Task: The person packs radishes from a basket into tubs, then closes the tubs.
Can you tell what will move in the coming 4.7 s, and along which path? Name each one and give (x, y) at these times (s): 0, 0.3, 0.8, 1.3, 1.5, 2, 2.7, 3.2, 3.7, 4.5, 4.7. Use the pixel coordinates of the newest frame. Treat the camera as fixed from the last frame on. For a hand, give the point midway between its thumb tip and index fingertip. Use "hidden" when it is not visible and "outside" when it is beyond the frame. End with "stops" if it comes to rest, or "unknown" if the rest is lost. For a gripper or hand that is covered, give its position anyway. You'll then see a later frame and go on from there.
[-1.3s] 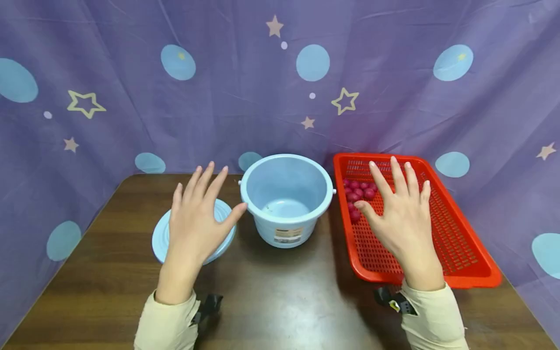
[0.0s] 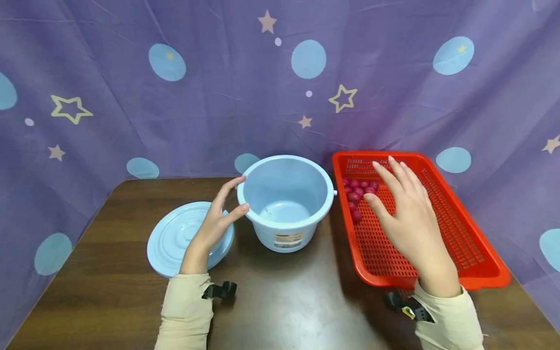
red radish: (356, 215) (356, 215) (356, 215) (356, 215) (356, 215) (355, 214) (356, 204) (360, 188) (351, 179) (316, 183) (310, 190)
right hand: (362, 179) (357, 172) (352, 178) (350, 189) (349, 202) (348, 216) (350, 205) (354, 187) (346, 178) (313, 183) (305, 192)

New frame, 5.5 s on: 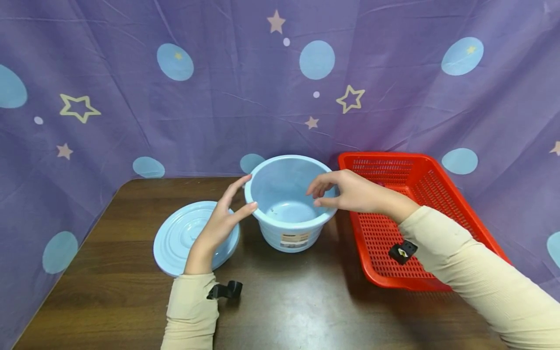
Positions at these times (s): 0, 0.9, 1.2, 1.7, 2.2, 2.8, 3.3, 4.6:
red radish: (359, 197) (359, 197) (359, 197) (359, 197) (359, 197) (361, 197) (362, 194) (353, 173)
right hand: (304, 201) (348, 178) (354, 185) (356, 191) (353, 198) (351, 199) (354, 193) (346, 174)

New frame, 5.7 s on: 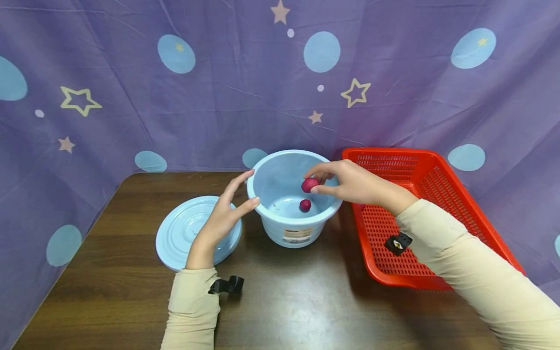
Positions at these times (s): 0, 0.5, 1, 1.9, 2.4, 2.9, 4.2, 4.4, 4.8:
red radish: (310, 185) (303, 191) (292, 199) stops
red radish: (361, 205) (361, 205) (361, 205) (361, 205) (361, 205) (361, 205) (362, 200) (363, 195) (366, 184)
right hand: (302, 188) (295, 193) (297, 188) (343, 174) (353, 180) (354, 193) (351, 201) (353, 197) (358, 185)

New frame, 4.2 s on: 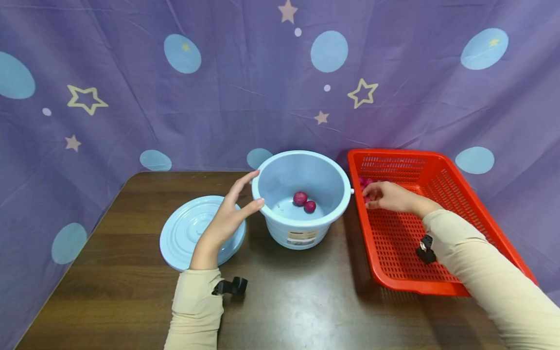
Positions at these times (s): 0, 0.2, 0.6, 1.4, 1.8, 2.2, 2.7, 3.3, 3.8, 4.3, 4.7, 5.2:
red radish: (367, 202) (369, 197) (372, 186) (372, 171) (353, 173) (331, 176) (310, 188) (302, 190) (296, 203) (289, 216) stops
right hand: (357, 203) (358, 199) (364, 186) (362, 171) (343, 173) (321, 177) (301, 190) (292, 189) (299, 174) (334, 155) (358, 161) (375, 173)

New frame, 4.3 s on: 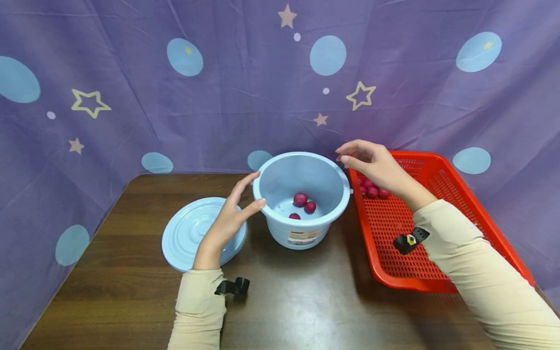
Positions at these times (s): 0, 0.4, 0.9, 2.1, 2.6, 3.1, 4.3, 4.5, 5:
red radish: (384, 193) (384, 193) (384, 193) (383, 192) (386, 189) (389, 179) (376, 167) (366, 169) (343, 170)
right hand: (333, 156) (356, 162) (374, 173) (376, 191) (377, 189) (381, 177) (367, 168) (359, 168) (336, 170)

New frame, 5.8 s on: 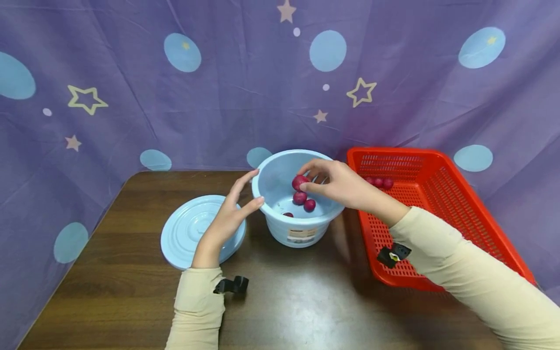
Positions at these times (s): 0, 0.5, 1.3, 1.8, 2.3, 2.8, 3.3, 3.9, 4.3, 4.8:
red radish: (300, 183) (297, 188) (310, 203) (318, 212) stops
right hand: (293, 182) (290, 189) (309, 171) (346, 164) (360, 170) (362, 182) (367, 192) (365, 193) (366, 192) (370, 185)

